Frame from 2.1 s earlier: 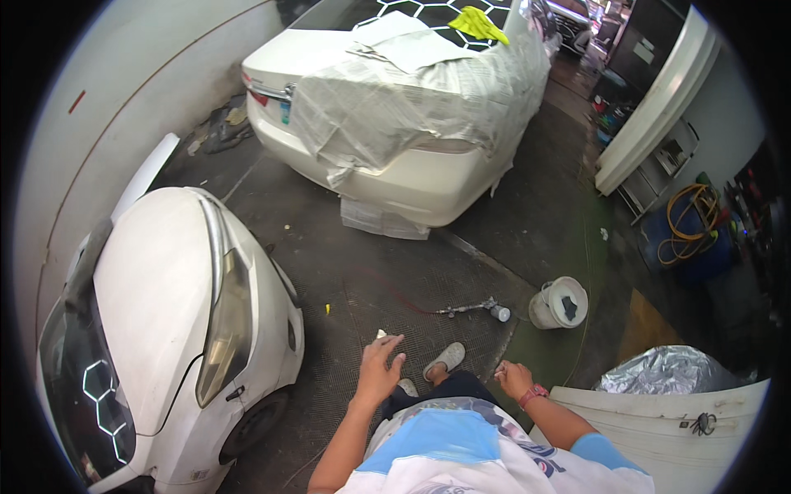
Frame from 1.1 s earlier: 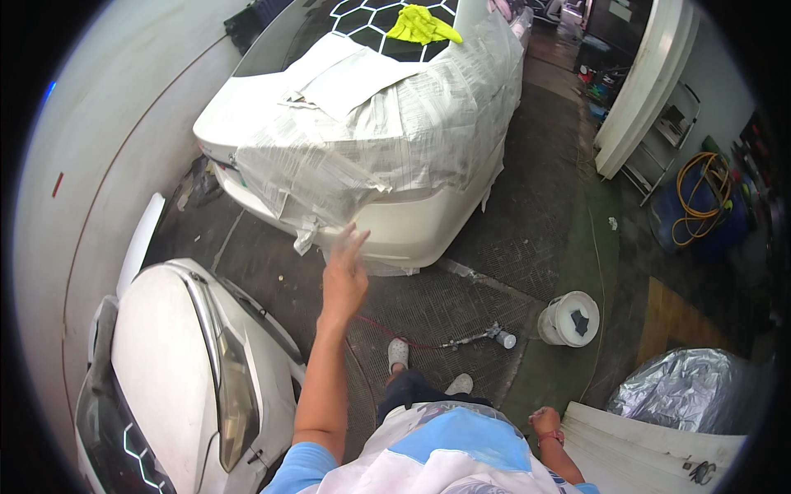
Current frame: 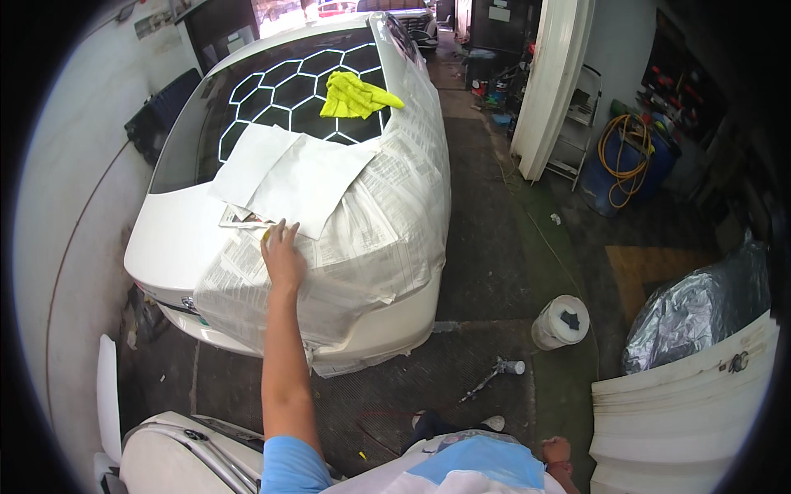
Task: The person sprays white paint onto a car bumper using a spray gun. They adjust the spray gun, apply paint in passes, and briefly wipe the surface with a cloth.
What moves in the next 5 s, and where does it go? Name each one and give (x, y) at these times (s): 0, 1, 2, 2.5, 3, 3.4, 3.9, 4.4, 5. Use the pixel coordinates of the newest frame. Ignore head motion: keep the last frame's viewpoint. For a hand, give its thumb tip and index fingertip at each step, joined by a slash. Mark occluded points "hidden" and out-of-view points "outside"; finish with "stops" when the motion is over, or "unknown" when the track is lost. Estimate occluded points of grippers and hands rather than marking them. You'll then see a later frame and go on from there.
left hand: (290, 251)/(295, 226) (402, 459)/(393, 460) (479, 477)/(466, 478) (496, 485)/(483, 487) (499, 479)/(487, 480) (499, 480)/(486, 482) (502, 477)/(488, 480) (504, 478)/(491, 479) (498, 479)/(486, 480)
right hand: (546, 442)/(548, 446) (563, 390)/(564, 393) (568, 381)/(566, 381) (573, 379)/(578, 381) (576, 383)/(573, 384) (577, 384)/(576, 384) (575, 381)/(578, 379) (572, 376)/(578, 374) (571, 376)/(578, 376)

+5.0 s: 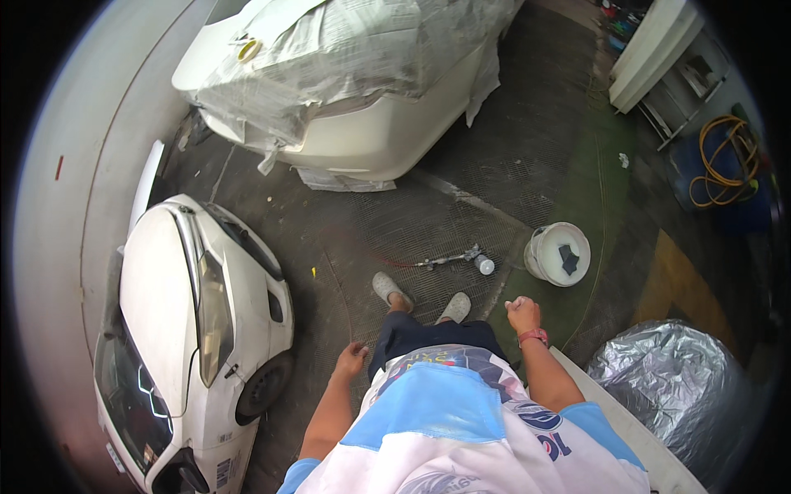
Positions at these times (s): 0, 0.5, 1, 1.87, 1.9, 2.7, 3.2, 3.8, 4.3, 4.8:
metal spray gun with paint cup: (473, 256) (473, 256) (473, 256) (473, 256) (473, 256) (473, 256) (477, 263) (489, 211) (475, 200) (483, 201)
red air hose: (365, 251) (365, 251) (365, 251) (365, 251) (365, 251) (365, 251) (365, 251) (396, 250) (402, 261) (417, 274)
left hand: (366, 349)/(361, 344) (362, 347)/(358, 342) (360, 342)/(355, 337) (374, 348)/(370, 350) (373, 348)/(369, 350) (406, 320)/(399, 303) (396, 262)/(384, 246) (390, 258)/(380, 243) (377, 264)/(366, 252) (387, 261)/(375, 248)
right hand: (507, 304)/(513, 310) (501, 303)/(505, 311) (568, 225)/(565, 223) (456, 305)/(462, 300) (458, 304)/(464, 300) (471, 269)/(479, 274) (470, 262)/(474, 268) (473, 218)/(491, 208) (468, 204)/(482, 194) (476, 202)/(484, 194)

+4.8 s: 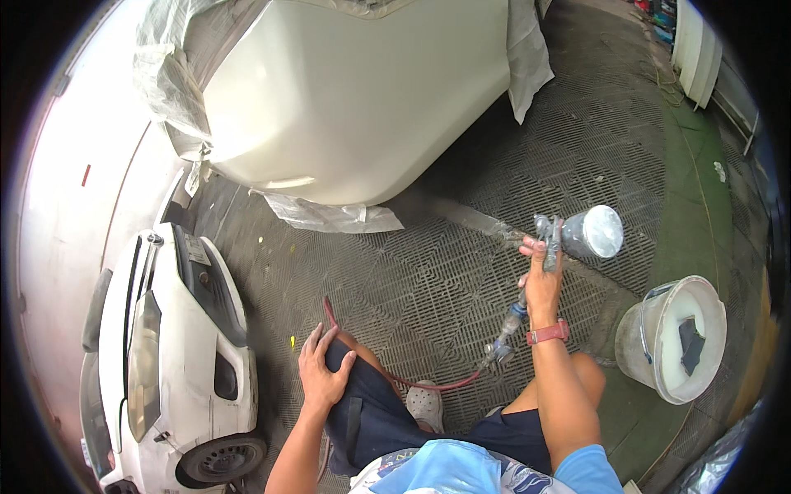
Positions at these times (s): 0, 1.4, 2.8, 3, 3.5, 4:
red air hose: (414, 384) (412, 386) (420, 391) (429, 393) stops
right hand: (541, 241)/(555, 224) (549, 245)/(565, 227) (555, 248)/(558, 233) (556, 249)/(557, 234) (556, 251)/(562, 233) (564, 253)/(550, 241)

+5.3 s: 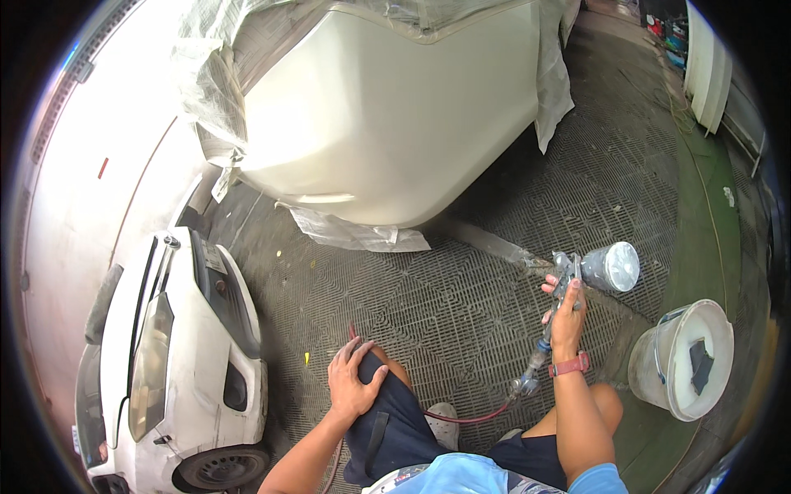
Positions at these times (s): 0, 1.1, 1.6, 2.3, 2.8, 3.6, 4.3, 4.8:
metal spray gun with paint cup: (570, 273) (574, 273) (573, 272) (574, 270) (572, 268) (538, 277) (558, 271) (520, 249)
red air hose: (445, 419) (448, 417) (450, 416) (456, 417) (454, 416) (344, 338) (358, 337) (351, 344)
left hand: (386, 370)/(370, 344) (386, 370)/(370, 343) (383, 370)/(369, 344) (380, 371)/(366, 345) (391, 372)/(375, 343) (524, 350)/(533, 348) (550, 341)/(557, 342) (528, 317)/(535, 315)
right hand: (578, 279)/(567, 267) (583, 276)/(566, 268) (582, 276)/(568, 265) (579, 275)/(578, 256) (580, 273)/(572, 257) (546, 278)/(534, 270) (566, 270)/(562, 259) (529, 246)/(524, 236)

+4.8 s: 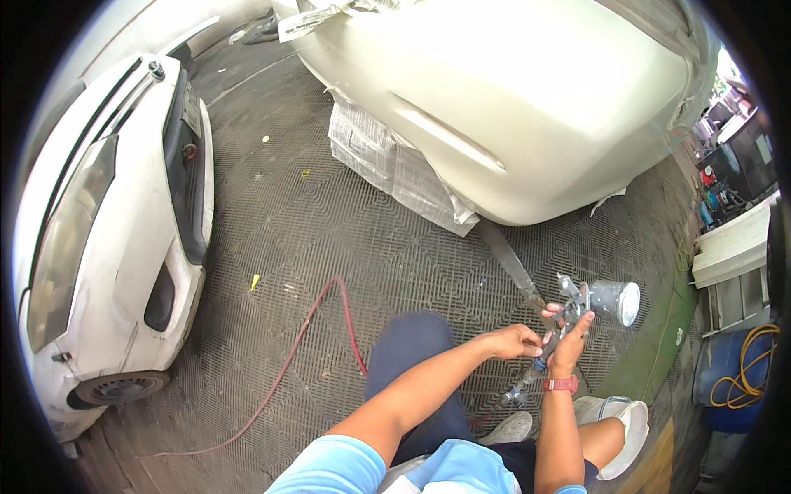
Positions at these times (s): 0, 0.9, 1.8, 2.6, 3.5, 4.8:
metal spray gun with paint cup: (576, 305) (544, 311) (552, 315) (575, 307) (530, 295) (620, 245)
red air hose: (345, 304) (419, 396) (435, 389) (420, 383) (434, 407) (474, 361)
left hand: (539, 355)/(540, 354) (508, 363)/(506, 361) (511, 363)/(509, 360) (502, 371)/(493, 371) (401, 393)/(385, 378) (452, 369)/(430, 365)
right hand: (594, 312)/(578, 293) (560, 319)/(526, 316) (562, 325)/(533, 317) (589, 317)/(557, 306) (547, 301)/(514, 297) (634, 246)/(612, 237)

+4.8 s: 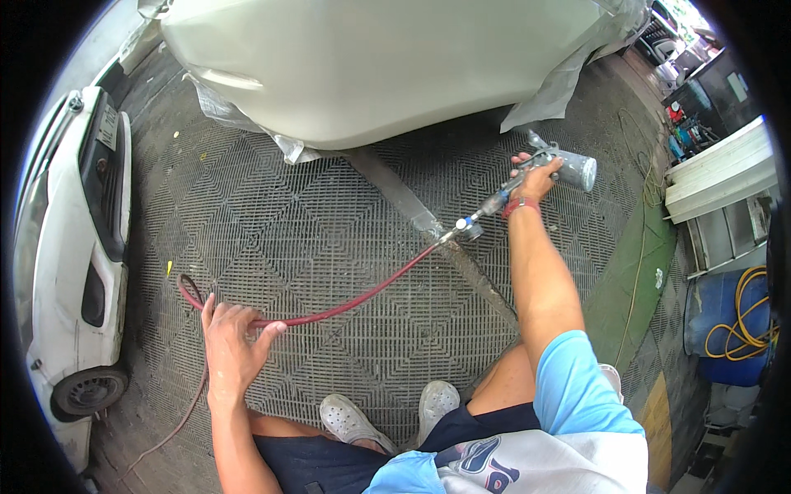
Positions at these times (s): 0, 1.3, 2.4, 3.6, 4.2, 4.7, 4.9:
metal spray gun with paint cup: (543, 161) (566, 149) (481, 182) (613, 128) (512, 154) (544, 124) (592, 116)
red air hose: (315, 317) (365, 360) (343, 389) (370, 351) (355, 384) (372, 391) (381, 380)
left hand: (281, 327)/(256, 323) (352, 376)/(338, 350) (320, 372)/(308, 349) (345, 375)/(337, 349) (326, 365)/(319, 341) (340, 372)/(339, 348) (349, 375)/(349, 349)
right hand: (562, 158)/(531, 153) (581, 144)/(553, 152) (503, 188)/(464, 193) (626, 122)/(600, 126) (540, 159)/(494, 155) (580, 121)/(527, 105) (614, 116)/(575, 112)

